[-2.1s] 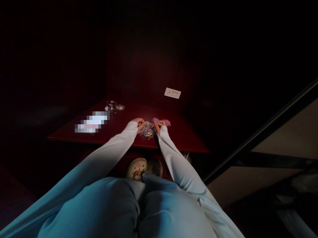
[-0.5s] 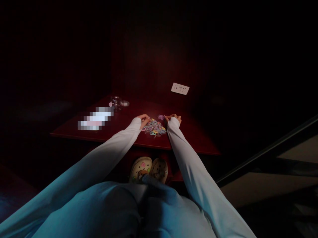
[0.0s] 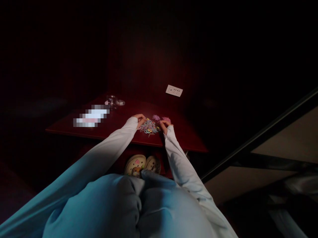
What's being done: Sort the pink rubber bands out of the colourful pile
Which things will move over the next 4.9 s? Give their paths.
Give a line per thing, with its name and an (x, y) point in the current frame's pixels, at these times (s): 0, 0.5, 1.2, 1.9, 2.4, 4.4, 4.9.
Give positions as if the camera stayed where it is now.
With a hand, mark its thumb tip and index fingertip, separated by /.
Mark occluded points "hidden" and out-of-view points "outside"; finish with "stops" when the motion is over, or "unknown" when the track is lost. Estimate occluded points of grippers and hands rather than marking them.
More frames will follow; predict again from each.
right hand: (161, 121)/(159, 123) (151, 128)/(152, 129) (148, 131)/(150, 131) (151, 125)/(152, 127) (149, 125)/(150, 127) unknown

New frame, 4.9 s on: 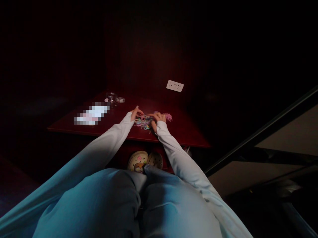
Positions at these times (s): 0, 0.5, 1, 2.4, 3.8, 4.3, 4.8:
left hand: (139, 104)/(142, 115) (139, 103)/(143, 117) (142, 103)/(144, 117) (141, 104)/(143, 117) (141, 113)/(142, 115) (147, 119)/(145, 121) (139, 116)/(143, 116)
right hand: (153, 120)/(148, 117) (148, 126)/(142, 126) (149, 125)/(144, 127) (147, 126)/(140, 128) (153, 122)/(149, 123) (153, 122)/(149, 122) (161, 120)/(158, 119)

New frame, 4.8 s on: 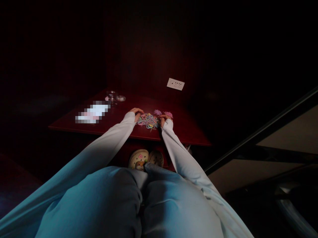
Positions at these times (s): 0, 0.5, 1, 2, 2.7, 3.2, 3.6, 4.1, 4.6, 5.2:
left hand: (139, 114)/(143, 115) (139, 114)/(144, 113) (140, 117)/(143, 116) (143, 119)/(146, 121) stops
right hand: (162, 118)/(158, 117) (157, 118)/(153, 117) (151, 122)/(147, 122) (153, 120)/(149, 123) (152, 121)/(149, 123) (153, 121)/(149, 122) (153, 121)/(149, 120) (153, 119)/(150, 118) (147, 119)/(148, 117) (145, 117)/(147, 117)

